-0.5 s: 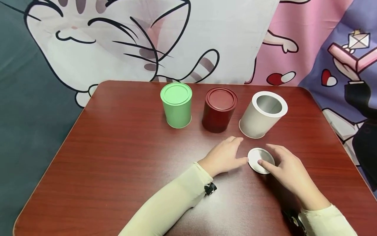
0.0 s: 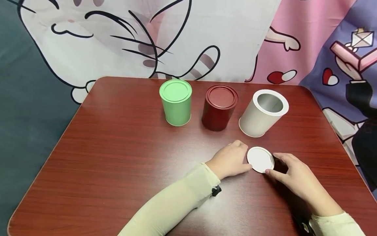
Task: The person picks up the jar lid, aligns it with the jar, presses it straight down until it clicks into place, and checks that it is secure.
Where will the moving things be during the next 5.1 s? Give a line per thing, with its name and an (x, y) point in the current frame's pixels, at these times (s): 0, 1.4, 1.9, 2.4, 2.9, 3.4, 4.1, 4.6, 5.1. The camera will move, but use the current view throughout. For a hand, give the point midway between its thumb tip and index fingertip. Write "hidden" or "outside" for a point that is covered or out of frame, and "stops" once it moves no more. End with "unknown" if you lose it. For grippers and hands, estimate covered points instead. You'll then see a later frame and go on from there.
white round jar lid: (260, 160) (262, 160) (265, 158) (273, 152) (282, 144) (285, 135) (284, 120) (282, 113) (278, 106)
left hand: (248, 159) (250, 156) (251, 158) (260, 151) (266, 143) (267, 132) (265, 121) (264, 115) (262, 106)
right hand: (270, 162) (271, 168) (272, 166) (278, 161) (287, 154) (288, 145) (288, 130) (287, 122) (284, 114)

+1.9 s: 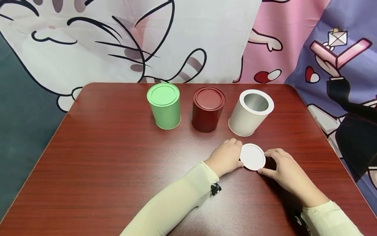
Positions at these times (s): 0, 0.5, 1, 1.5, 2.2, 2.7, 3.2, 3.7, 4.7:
white round jar lid: (253, 157) (258, 150) (265, 141) (266, 132) (265, 118) (263, 112) (260, 105) (261, 102) (260, 100)
left hand: (241, 157) (249, 150) (253, 142) (253, 131) (251, 120) (250, 114) (247, 105) (250, 102) (248, 99)
right hand: (261, 164) (266, 158) (273, 151) (274, 142) (274, 128) (273, 120) (269, 113) (271, 107) (271, 104)

